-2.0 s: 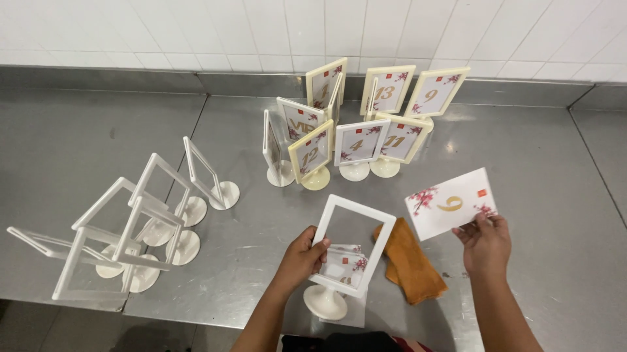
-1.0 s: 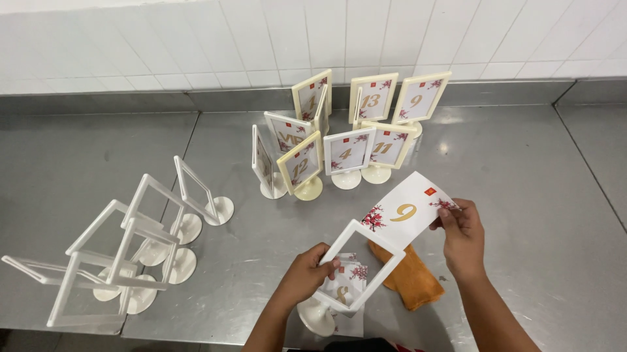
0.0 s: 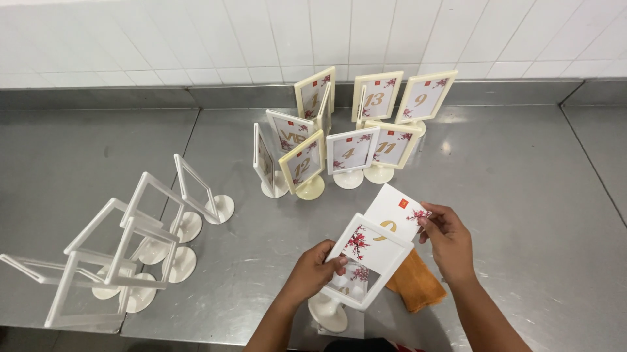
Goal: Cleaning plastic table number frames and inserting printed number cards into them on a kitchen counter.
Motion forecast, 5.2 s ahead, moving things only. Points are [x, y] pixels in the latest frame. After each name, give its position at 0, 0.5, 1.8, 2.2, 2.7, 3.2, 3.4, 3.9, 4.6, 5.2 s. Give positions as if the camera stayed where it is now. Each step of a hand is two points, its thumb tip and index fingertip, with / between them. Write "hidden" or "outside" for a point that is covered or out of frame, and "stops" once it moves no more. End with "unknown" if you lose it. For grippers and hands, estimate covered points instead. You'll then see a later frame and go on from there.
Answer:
white plastic table number frame: [362, 263] [358, 262] [353, 215] [352, 215] [353, 218] [349, 198] [345, 187] stops
floral number 9 card: [386, 230] [386, 231] [352, 212] [352, 213] [353, 216] [349, 196] [344, 186] stops
orange cleaning cloth: [415, 281] [415, 281] [415, 281] [415, 281] [415, 281] [415, 281] [415, 281] [415, 281] [415, 281] [399, 261]
clear plastic sheet: hidden hidden hidden hidden hidden hidden hidden [342, 290] [346, 260] [342, 256]
left hand: [345, 259]/[345, 257] [346, 257]/[343, 259] [335, 223]/[335, 217] [337, 223]/[333, 220] [334, 226]/[328, 219] [335, 222]/[323, 210] [333, 214]/[320, 200] [339, 287]/[340, 253] [340, 238]/[341, 223] [344, 243]/[351, 228]
right hand: [422, 219]/[421, 206] [426, 215]/[424, 208] [368, 221]/[367, 216] [367, 223]/[368, 219] [368, 223]/[372, 217] [373, 226]/[374, 202] [368, 220]/[373, 196] [357, 298]/[355, 256] [372, 259]/[368, 253] [401, 260]/[401, 239]

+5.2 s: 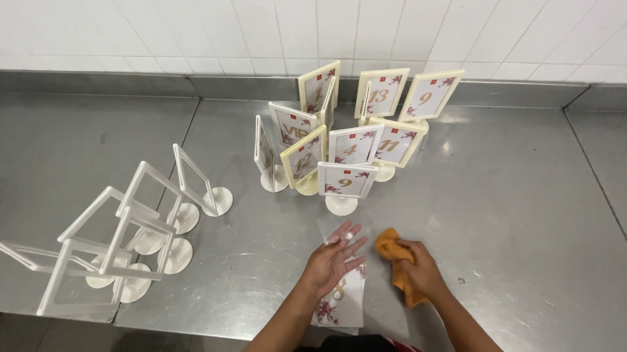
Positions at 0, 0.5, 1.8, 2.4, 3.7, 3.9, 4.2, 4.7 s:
orange cleaning cloth: [400, 260] [359, 272] [383, 254] [350, 273] [335, 251] [326, 266] [330, 269] [326, 281]
clear plastic sheet: [340, 252] [345, 270] [358, 264] [349, 261] [339, 259] [333, 254] [328, 252] [327, 254]
left hand: [343, 240]/[350, 224] [326, 244]/[356, 229] [338, 243]/[376, 235] [324, 229]/[365, 222] [321, 226]/[355, 219] [312, 221]/[346, 211] [305, 220]/[340, 208] [302, 220]/[338, 207]
right hand: [399, 259]/[400, 237] [372, 288]/[354, 258] [387, 265]/[377, 231] [363, 293]/[344, 267] [363, 279]/[350, 250] [364, 296]/[340, 268] [369, 293]/[345, 267] [363, 298]/[339, 275]

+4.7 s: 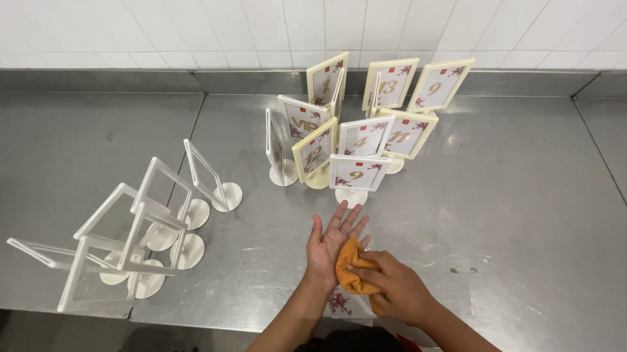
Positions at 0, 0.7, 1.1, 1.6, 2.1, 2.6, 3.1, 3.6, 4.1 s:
orange cleaning cloth: [357, 269] [373, 238] [369, 238] [381, 234] [381, 224] [370, 241] [371, 246] [381, 248] [376, 250]
clear plastic sheet: [340, 246] [349, 251] [354, 255] [362, 256] [358, 253] [348, 252] stops
left hand: [314, 213]/[350, 200] [324, 219]/[359, 207] [331, 221]/[366, 212] [343, 225]/[380, 222] [339, 223]/[373, 217] [327, 218]/[362, 207] [326, 218]/[356, 206] [331, 217]/[361, 208] [329, 222]/[359, 212]
right hand: [377, 289]/[352, 267] [385, 263]/[371, 238] [384, 260]/[368, 236] [388, 253]/[379, 224] [389, 247]/[378, 217] [382, 265]/[367, 238] [383, 269]/[368, 243] [396, 270]/[378, 245] [395, 274]/[372, 248]

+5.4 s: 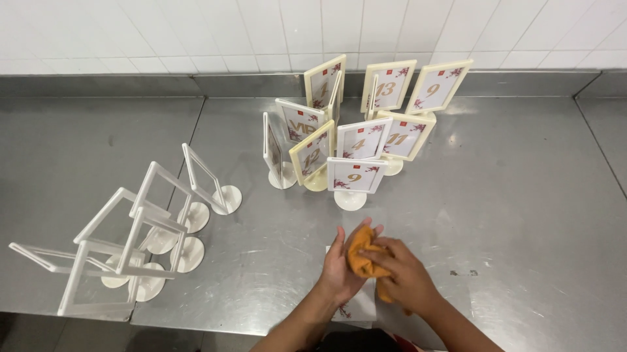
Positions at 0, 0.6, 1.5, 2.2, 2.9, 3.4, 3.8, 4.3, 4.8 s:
orange cleaning cloth: [366, 254] [408, 226] [425, 249] [423, 247] [358, 255] [357, 260] [369, 241] stops
left hand: [337, 226]/[372, 220] [354, 234]/[372, 227] [355, 237]/[350, 227] [322, 229]/[358, 219] [331, 230]/[370, 218] [323, 227]/[361, 214] [334, 227]/[374, 224] [347, 230]/[381, 236] [348, 230]/[380, 232]
right hand: [385, 277]/[363, 254] [413, 248]/[411, 216] [408, 247]/[406, 227] [402, 251]/[410, 226] [373, 286]/[355, 266] [378, 288]/[357, 269] [383, 271]/[367, 250] [385, 267]/[369, 241] [382, 265]/[369, 239]

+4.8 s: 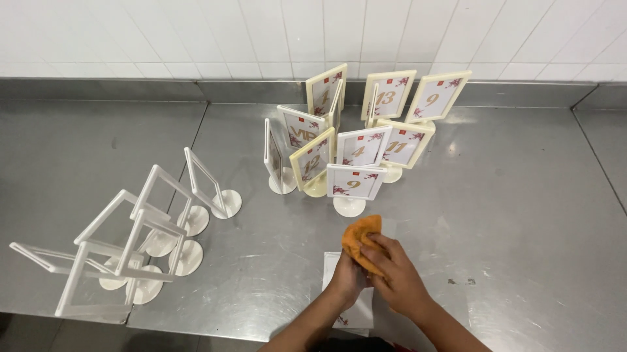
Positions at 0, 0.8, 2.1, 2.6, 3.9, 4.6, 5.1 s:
orange cleaning cloth: [363, 243] [381, 234] [361, 247] [369, 239] [356, 261] [373, 246] [374, 242]
left hand: [345, 235]/[378, 238] [331, 225]/[371, 217] [325, 227]/[365, 220] [338, 234]/[372, 236] [328, 229]/[366, 227] stops
right hand: [379, 270]/[366, 244] [390, 263]/[379, 239] [377, 273]/[360, 250] [379, 266]/[367, 242] [375, 285]/[357, 264] [386, 275]/[372, 253] [386, 269]/[373, 245]

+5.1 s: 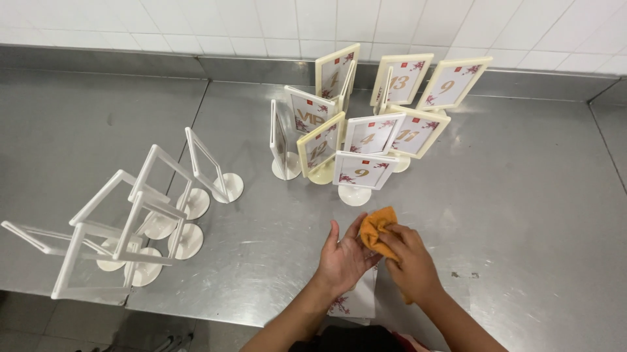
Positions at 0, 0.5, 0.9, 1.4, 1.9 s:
orange cleaning cloth: [379, 233] [381, 227] [370, 242] [376, 251] [405, 253]
clear plastic sheet: [353, 253] [363, 254] [353, 255] [340, 240] [353, 249]
left hand: [331, 220]/[370, 214] [343, 223]/[381, 227] [333, 220]/[371, 216] [314, 209]/[353, 202] [359, 228]/[367, 221]
right hand: [390, 261]/[379, 237] [387, 256]/[376, 231] [378, 269]/[371, 247] [390, 276]/[373, 254] [402, 243]/[400, 227]

